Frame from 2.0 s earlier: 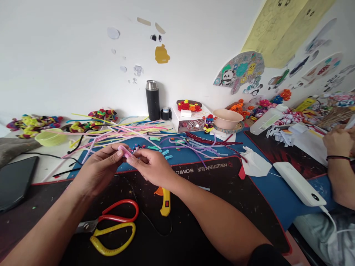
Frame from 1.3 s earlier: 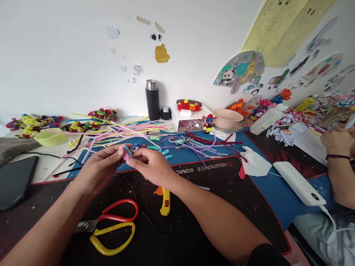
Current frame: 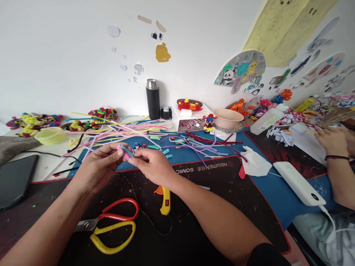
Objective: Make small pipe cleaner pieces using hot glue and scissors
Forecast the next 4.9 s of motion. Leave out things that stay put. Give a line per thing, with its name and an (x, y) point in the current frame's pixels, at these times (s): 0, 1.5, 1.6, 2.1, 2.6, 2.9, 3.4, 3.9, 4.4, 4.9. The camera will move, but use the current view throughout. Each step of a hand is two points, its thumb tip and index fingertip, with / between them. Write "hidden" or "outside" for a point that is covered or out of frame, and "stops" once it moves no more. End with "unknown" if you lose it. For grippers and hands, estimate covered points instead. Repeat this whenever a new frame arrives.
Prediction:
pink and blue pipe cleaner piece: (125, 152) (126, 153) (125, 152) (116, 151) (118, 151) (118, 153) (118, 151) (118, 151) (120, 149) (124, 149)
yellow hot glue gun: (165, 197) (165, 197) (165, 197) (165, 197) (161, 185) (163, 185) (169, 167) (159, 144) (157, 141) (152, 144)
left hand: (124, 151)/(123, 147) (124, 152)/(124, 148) (123, 151)/(123, 148) (114, 147)/(114, 148) (117, 153)/(120, 148) (117, 154)/(119, 148) (117, 152)/(118, 149) (115, 149)/(117, 147) (119, 149)/(117, 144) (123, 149)/(121, 146)
right hand: (124, 158)/(129, 164) (126, 160)/(134, 165) (126, 160)/(133, 165) (159, 177)/(167, 184) (154, 197)/(173, 197) (161, 192)/(172, 196) (170, 168)/(169, 171) (161, 145)/(159, 153) (154, 142)/(149, 147) (150, 143)/(143, 153)

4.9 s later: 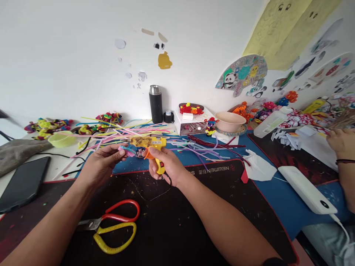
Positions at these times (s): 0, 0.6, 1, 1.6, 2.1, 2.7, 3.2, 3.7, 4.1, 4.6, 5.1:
right hand: (151, 146)/(145, 155) (147, 148)/(147, 162) (142, 152)/(148, 164) (141, 154)/(149, 166) stops

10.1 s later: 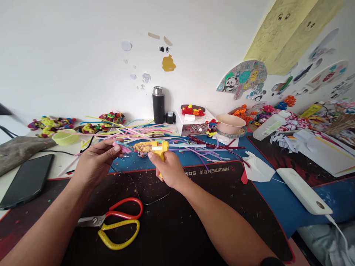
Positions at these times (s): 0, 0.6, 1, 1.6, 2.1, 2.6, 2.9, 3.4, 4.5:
pink and blue pipe cleaner piece: (122, 148) (122, 148) (120, 146) (119, 146) (123, 148) (121, 146) (119, 145) (121, 146) (114, 144)
left hand: (122, 147)/(122, 141) (122, 147)/(121, 141) (120, 145)/(117, 142) (120, 146)/(116, 142) (124, 147)/(122, 141) (120, 147)/(117, 143) (119, 145)/(116, 141) (122, 146)/(119, 141) (115, 143)/(111, 138)

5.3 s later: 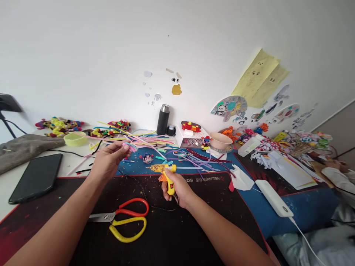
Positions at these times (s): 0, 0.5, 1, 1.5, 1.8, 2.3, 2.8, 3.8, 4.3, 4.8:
pink and blue pipe cleaner piece: (130, 148) (132, 148) (134, 150) (139, 153) (139, 154) (144, 157) (147, 159) (149, 162) stops
yellow hot glue gun: (167, 174) (163, 177) (164, 183) stops
mint green pipe cleaner piece: hidden hidden (161, 168) (161, 168) (160, 167) (155, 156) (154, 157) (155, 159) stops
left hand: (130, 146)/(127, 143) (131, 148)/(130, 145) (134, 149)/(133, 146) (141, 152)/(138, 149) (141, 153)/(139, 151) (148, 157)/(143, 157) (149, 158)/(146, 156) (154, 163)/(150, 159) (157, 163)/(152, 158) (159, 163)/(154, 158)
right hand: (165, 166)/(160, 180) (163, 172)/(156, 187) (166, 178)/(174, 187) (162, 168)/(163, 169) (163, 168)/(163, 170) (156, 157)/(157, 159) (152, 159)/(154, 160) (151, 162)/(155, 165) stops

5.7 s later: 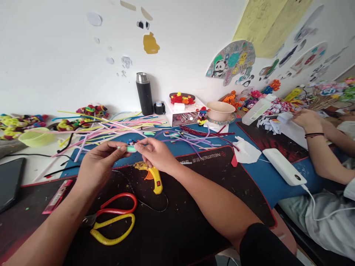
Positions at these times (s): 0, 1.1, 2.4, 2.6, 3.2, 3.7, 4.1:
left hand: (129, 147)/(125, 146) (131, 150)/(128, 147) (135, 149)/(134, 141) (135, 149)/(134, 148) (138, 151)/(133, 149) (132, 149)/(128, 147) (128, 145)/(124, 143)
right hand: (133, 146)/(137, 148) (132, 145)/(138, 149) (134, 146)/(139, 147) (133, 148)/(137, 148) (137, 140)/(137, 145) (133, 147)/(135, 146) (134, 144)/(135, 145)

